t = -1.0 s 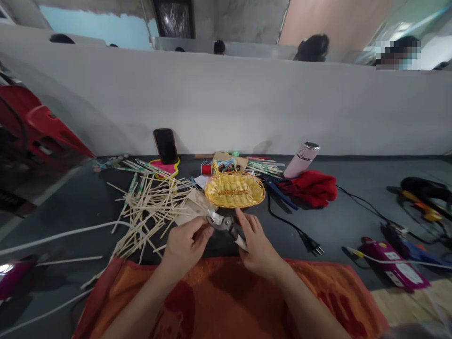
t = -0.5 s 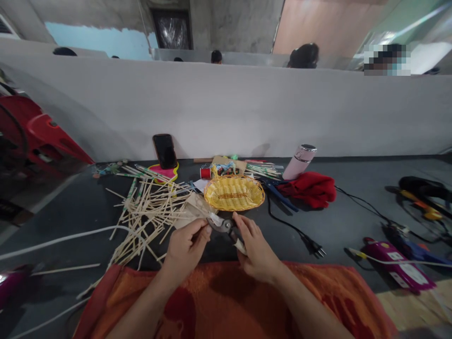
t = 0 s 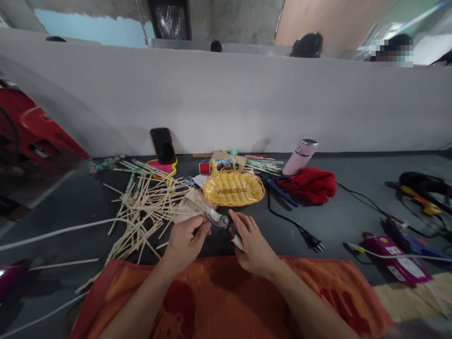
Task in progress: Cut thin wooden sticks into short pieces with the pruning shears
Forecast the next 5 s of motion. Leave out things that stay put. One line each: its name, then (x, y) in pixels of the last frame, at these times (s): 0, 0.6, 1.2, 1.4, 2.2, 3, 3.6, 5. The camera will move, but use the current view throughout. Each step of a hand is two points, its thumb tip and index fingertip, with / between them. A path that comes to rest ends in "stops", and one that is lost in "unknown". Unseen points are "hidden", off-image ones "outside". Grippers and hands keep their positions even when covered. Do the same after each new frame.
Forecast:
pruning shears with red and white handles: (227, 224) (226, 225) (228, 230) (228, 225) (234, 218) (237, 215) (229, 220) (228, 225)
thin wooden stick: (206, 218) (205, 220) (208, 225) (213, 234) (205, 225) (206, 215) (207, 217) (209, 223)
left hand: (209, 223)/(208, 234) (209, 223)/(206, 239) (216, 232)/(217, 246) (217, 234)/(221, 245) (205, 228)/(210, 227) (206, 218)/(209, 215) (213, 221)/(219, 219) (213, 225)/(218, 234)
right hand: (239, 246)/(230, 211) (238, 243)/(229, 213) (239, 246)/(225, 217) (241, 241)/(230, 213) (243, 230)/(241, 226) (244, 229)/(237, 221) (238, 240)/(232, 223) (240, 242)/(231, 213)

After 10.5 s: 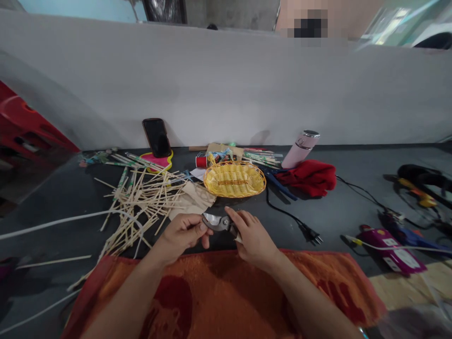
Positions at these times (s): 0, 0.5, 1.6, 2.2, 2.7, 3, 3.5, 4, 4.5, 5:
pruning shears with red and white handles: (225, 223) (226, 220) (225, 222) (227, 227) (224, 224) (225, 225) (225, 219) (225, 225) (231, 216) (229, 215)
thin wooden stick: (203, 220) (206, 216) (203, 217) (205, 215) (202, 215) (203, 214) (204, 213) (203, 213) (196, 207) (209, 217)
left hand: (209, 223)/(211, 234) (209, 218)/(212, 228) (207, 219)/(208, 233) (208, 216)/(209, 227) (208, 218)/(208, 228) (207, 216)/(209, 226) (208, 216)/(207, 229) (206, 215)/(203, 231) (200, 208)/(203, 214) (211, 217)/(212, 219)
right hand: (239, 240)/(227, 209) (241, 237)/(229, 208) (237, 238)/(226, 210) (235, 242)/(225, 216) (236, 243)/(225, 214) (236, 243)/(226, 217) (236, 237)/(228, 209) (237, 244)/(226, 217) (241, 232)/(233, 205) (232, 230)/(234, 209)

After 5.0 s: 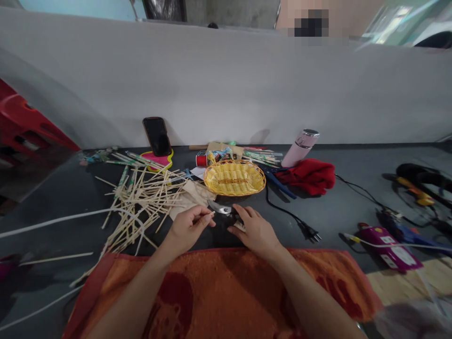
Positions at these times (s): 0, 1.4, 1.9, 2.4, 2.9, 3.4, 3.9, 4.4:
pruning shears with red and white handles: (229, 213) (241, 219) stops
thin wooden stick: (210, 215) (197, 229) (204, 232) (206, 232) (205, 232) (219, 231) (219, 231) (219, 228)
left hand: (211, 215)/(213, 217) (221, 228)/(225, 231) (223, 229)/(227, 230) (224, 232)/(226, 234) (224, 231)/(226, 233) (226, 232)/(223, 238) (223, 233)/(223, 240) (223, 229)/(224, 235)
right hand: (232, 228)/(234, 207) (232, 224)/(234, 241) (226, 236)/(227, 237) (228, 235)/(229, 243) (232, 228)/(233, 236) (231, 228)/(231, 236) (229, 228)/(230, 236) (229, 226)/(228, 230)

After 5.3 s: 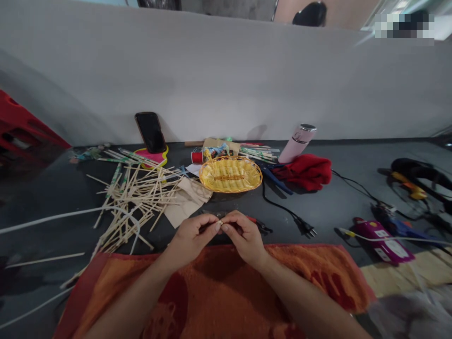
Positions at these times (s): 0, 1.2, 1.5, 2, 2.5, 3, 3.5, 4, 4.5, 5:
pruning shears with red and white handles: (237, 216) (237, 216) (237, 216) (237, 216) (237, 216) (225, 219) (250, 192) (222, 207) (218, 211) (218, 212)
thin wooden stick: (218, 223) (218, 223) (218, 223) (218, 225) (201, 210) (198, 209) (197, 204) (198, 203) (197, 209) (197, 209)
left hand: (220, 224)/(223, 230) (218, 225)/(216, 227) (217, 225)/(217, 227) (216, 226)/(216, 228) (203, 212)/(201, 212) (199, 210)/(199, 209) (200, 204)/(200, 206) (199, 206)/(202, 207) (203, 211)/(206, 212) (203, 213)/(208, 212)
right hand: (224, 225)/(220, 226) (224, 224)/(223, 228) (224, 223)/(223, 227) (223, 224)/(223, 228) (220, 228)/(221, 230) (235, 232)/(237, 223) (243, 215)/(242, 207) (242, 231)/(227, 214) (237, 233)/(223, 218) (236, 232)/(222, 218)

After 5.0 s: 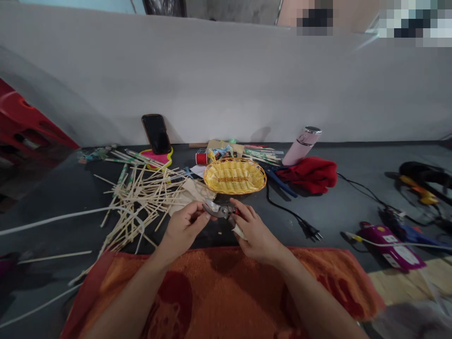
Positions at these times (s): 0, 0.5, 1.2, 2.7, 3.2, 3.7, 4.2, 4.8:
left hand: (209, 214)/(213, 214) (209, 212)/(213, 214) (207, 213)/(211, 217) (208, 213)/(211, 217) (208, 213)/(209, 222) (207, 213)/(209, 222) (207, 214)/(212, 221) (201, 208)/(204, 215)

